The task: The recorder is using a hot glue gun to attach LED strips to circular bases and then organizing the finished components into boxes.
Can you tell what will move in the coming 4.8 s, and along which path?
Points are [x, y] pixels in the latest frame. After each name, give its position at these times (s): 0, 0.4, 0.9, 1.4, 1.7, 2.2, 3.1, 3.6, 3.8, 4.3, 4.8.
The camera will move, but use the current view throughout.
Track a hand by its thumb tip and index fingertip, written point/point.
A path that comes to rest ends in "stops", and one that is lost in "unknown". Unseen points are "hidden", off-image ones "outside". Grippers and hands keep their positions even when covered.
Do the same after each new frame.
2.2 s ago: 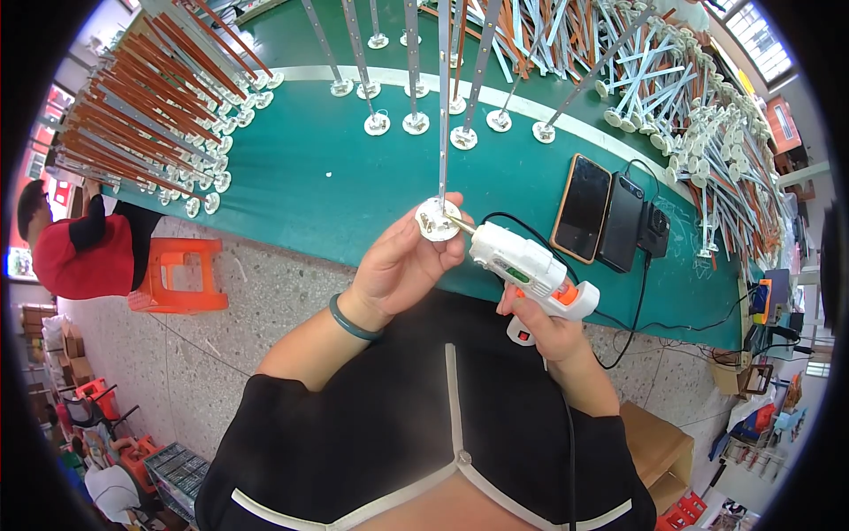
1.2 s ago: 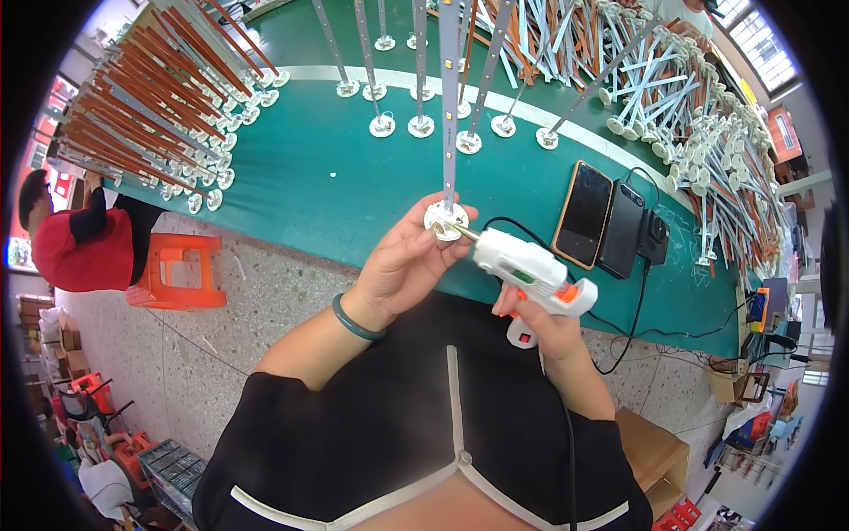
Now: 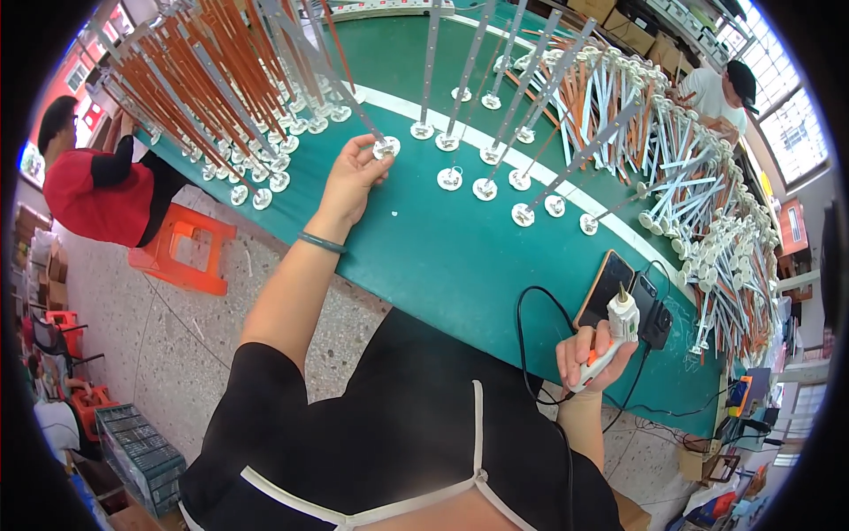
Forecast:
white hot glue gun: [620, 328] [564, 268] [648, 328] [671, 348] [663, 340] [657, 335] [667, 371] [613, 318] [627, 329] [637, 341] [647, 325]
LED strip on round white base: [338, 88] [411, 120] [424, 99] [476, 98] [481, 98] [427, 82] [425, 86] [425, 86] [425, 86] [422, 84] [430, 104]
LED strip on round white base: hidden hidden hidden hidden hidden hidden [349, 43] [529, 338] [594, 356] [612, 368] [621, 353]
left hand: [391, 159]/[380, 139] [443, 241]/[439, 197] [428, 192]/[418, 170] [409, 169]/[407, 145] [414, 166]/[410, 144] [419, 167]/[415, 146] [346, 93]/[335, 95] [502, 336]/[505, 328] [517, 323]/[521, 310] [430, 171]/[432, 163] [379, 344]/[391, 333]
right hand: [637, 341]/[601, 349] [508, 294]/[516, 231] [614, 365]/[615, 343] [651, 370]/[647, 354] [641, 359]/[638, 344] [635, 353]/[631, 337] [639, 390]/[638, 373] [541, 358]/[575, 306] [552, 357]/[584, 325] [570, 366]/[599, 339] [583, 351]/[608, 322]

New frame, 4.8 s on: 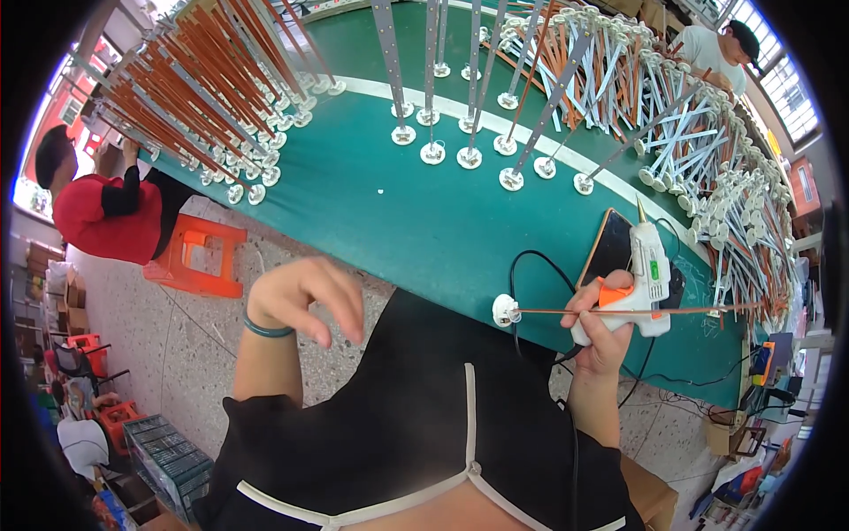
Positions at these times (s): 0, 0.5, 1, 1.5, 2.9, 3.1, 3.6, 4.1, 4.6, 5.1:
white hot glue gun: [649, 279] [682, 277] [587, 320] [565, 319] [561, 320] [559, 320] [558, 319] [558, 317] [620, 284] [638, 291]
LED strip on round white base: [624, 312] [647, 311] [544, 166] [599, 178] [386, 160] [335, 212] [355, 178] [427, 156] [495, 159] [424, 132]
left hand: [360, 313]/[375, 303] [504, 299]/[527, 279] [468, 243]/[505, 233] [468, 246]/[510, 239] [466, 230]/[512, 257] [467, 230]/[511, 263] [468, 230]/[512, 263] [466, 229]/[512, 257] [456, 251]/[499, 233] [443, 237]/[457, 204]
right hand: [581, 312]/[606, 279] [608, 311]/[637, 269] [574, 356]/[558, 318] [558, 359]/[536, 334] [550, 355]/[542, 349] [547, 356]/[541, 353] [546, 355]/[542, 355] [546, 351]/[539, 350] [634, 303]/[596, 311] [658, 305]/[628, 319]

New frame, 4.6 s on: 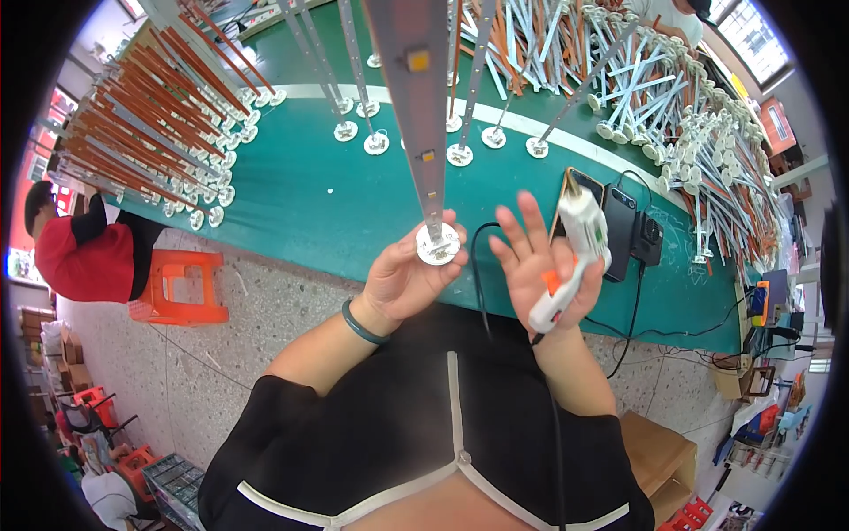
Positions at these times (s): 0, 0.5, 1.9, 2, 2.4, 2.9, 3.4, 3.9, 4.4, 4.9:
white hot glue gun: [582, 246] [607, 250] [625, 256] [626, 258] [621, 255] [629, 268] [630, 270] [692, 286] [659, 265] [612, 260]
LED strip on round white base: [424, 139] [350, 127] [439, 83] stops
LED strip on round white base: [358, 77] hidden [310, 156] [313, 156] [303, 135] [358, 68] [355, 73] [351, 79] stops
LED strip on round white base: hidden hidden hidden hidden hidden hidden hidden hidden [178, 155] [200, 150]
left hand: [405, 241]/[448, 214] [390, 229]/[402, 193] [284, 162]/[284, 144] [280, 165]/[281, 152] [284, 121]/[287, 123] [361, 82]/[356, 90] [414, 160]/[432, 150] [351, 264]/[361, 276] [218, 186]/[207, 196] [255, 188]/[257, 188]
right hand: [602, 264]/[561, 279] [632, 262]/[600, 281] [642, 268]/[613, 269] [642, 268]/[613, 268] [636, 267]/[605, 265] [644, 282]/[617, 278] [645, 289]/[615, 286] [704, 305]/[687, 297] [672, 287]/[645, 278] [615, 283]/[587, 274]

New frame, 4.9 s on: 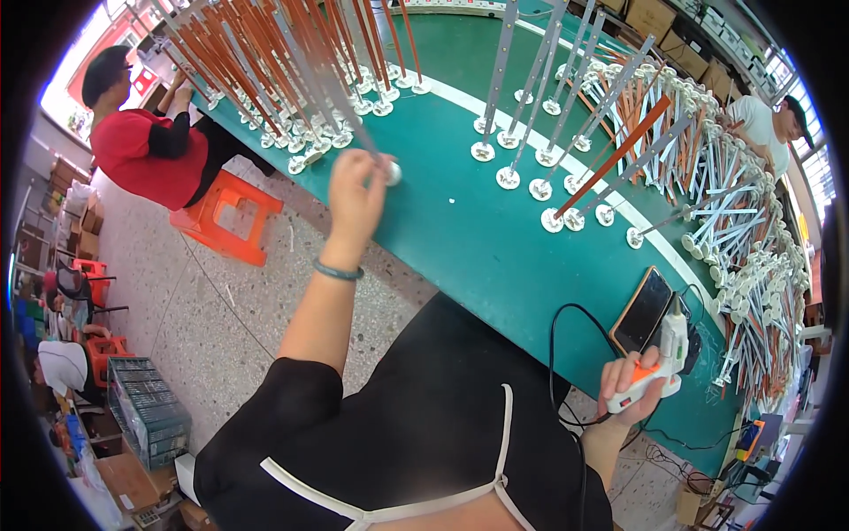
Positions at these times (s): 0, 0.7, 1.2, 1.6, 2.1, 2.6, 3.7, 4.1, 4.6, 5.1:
white hot glue gun: [669, 358] [670, 342] [633, 344] [595, 361] [593, 351] stops
LED strip on round white base: [342, 100] [633, 369] [668, 220] [614, 198] [670, 229] [673, 233] [600, 212] [600, 213] [578, 203] [577, 203]
left hand: [383, 163]/[384, 163] [542, 346]/[565, 316] [519, 273]/[541, 257] [517, 263]/[548, 258] [528, 280]/[555, 265] [528, 280]/[554, 263] [519, 258]/[561, 288] stops
right hand: [664, 378]/[646, 363] [603, 352]/[634, 327] [615, 370]/[594, 337] [575, 392]/[562, 370] [574, 379]/[560, 371] [570, 379]/[569, 343] [569, 380]/[567, 373] stops

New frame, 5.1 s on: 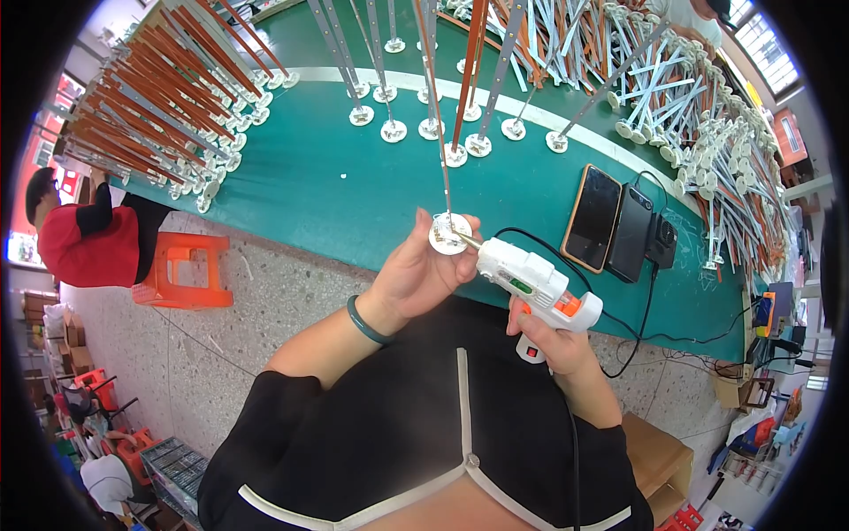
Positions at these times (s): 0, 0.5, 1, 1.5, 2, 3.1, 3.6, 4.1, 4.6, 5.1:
white hot glue gun: [535, 283] [603, 250] [609, 251] [610, 253] [616, 260] [614, 258] [613, 260] [572, 240] [626, 235] [598, 233]
LED strip on round white base: [438, 126] [497, 120] [393, 79] [287, 84] [336, 68] [318, 69] stops
LED strip on round white base: hidden hidden hidden hidden hidden [181, 119] [200, 105] [584, 275] [610, 244] [613, 216]
left hand: [414, 204]/[476, 221] [416, 223]/[462, 209] [390, 196]/[378, 167] [354, 158]/[342, 139] [360, 153]/[346, 131] [220, 149]/[204, 153] [228, 151]/[227, 151] [478, 295]/[479, 286] [459, 272]/[473, 227] [471, 276]/[479, 250]
right hand: [515, 321]/[514, 315] [621, 279]/[577, 291] [629, 263]/[594, 279] [627, 270]/[592, 280] [632, 274]/[597, 278] [626, 277]/[597, 277] [610, 285]/[592, 276] [506, 292]/[529, 238] [545, 260]/[580, 219] [516, 266]/[540, 227]

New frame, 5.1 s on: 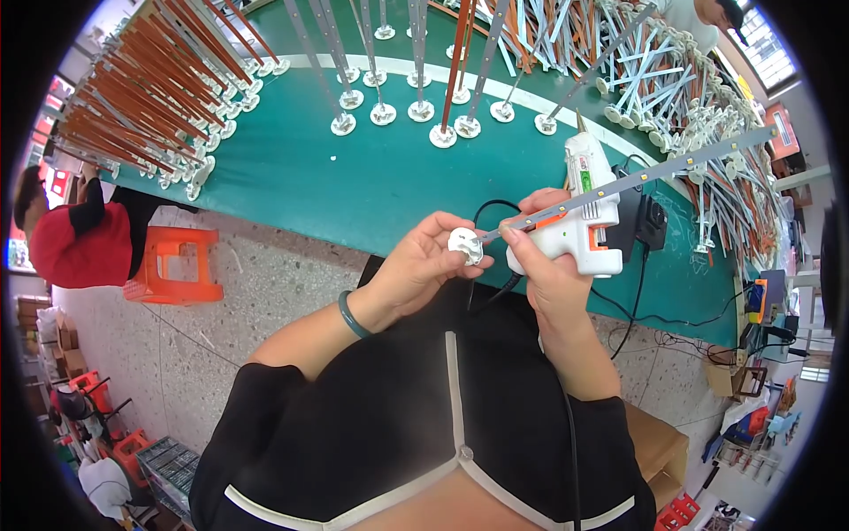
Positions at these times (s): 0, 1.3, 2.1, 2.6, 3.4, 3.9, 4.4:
white hot glue gun: [589, 206] [533, 259] [560, 220] [544, 215] [653, 265] [688, 278] hidden
LED strip on round white base: [604, 190] [505, 100] [311, 120] [470, 42] [293, 98] [254, 101] [358, 84]
left hand: [463, 253]/[470, 227] [418, 210]/[450, 187] [401, 212]/[430, 187] [427, 215]/[465, 196] [355, 211]/[397, 187] [310, 232]/[348, 191] [351, 266]/[389, 231]
right hand: [508, 239]/[531, 200] [519, 300]/[506, 251] [582, 244]/[519, 211] [517, 249]/[515, 176] [637, 279]/[654, 257] [687, 283]/[691, 275] [657, 248]/[669, 218]

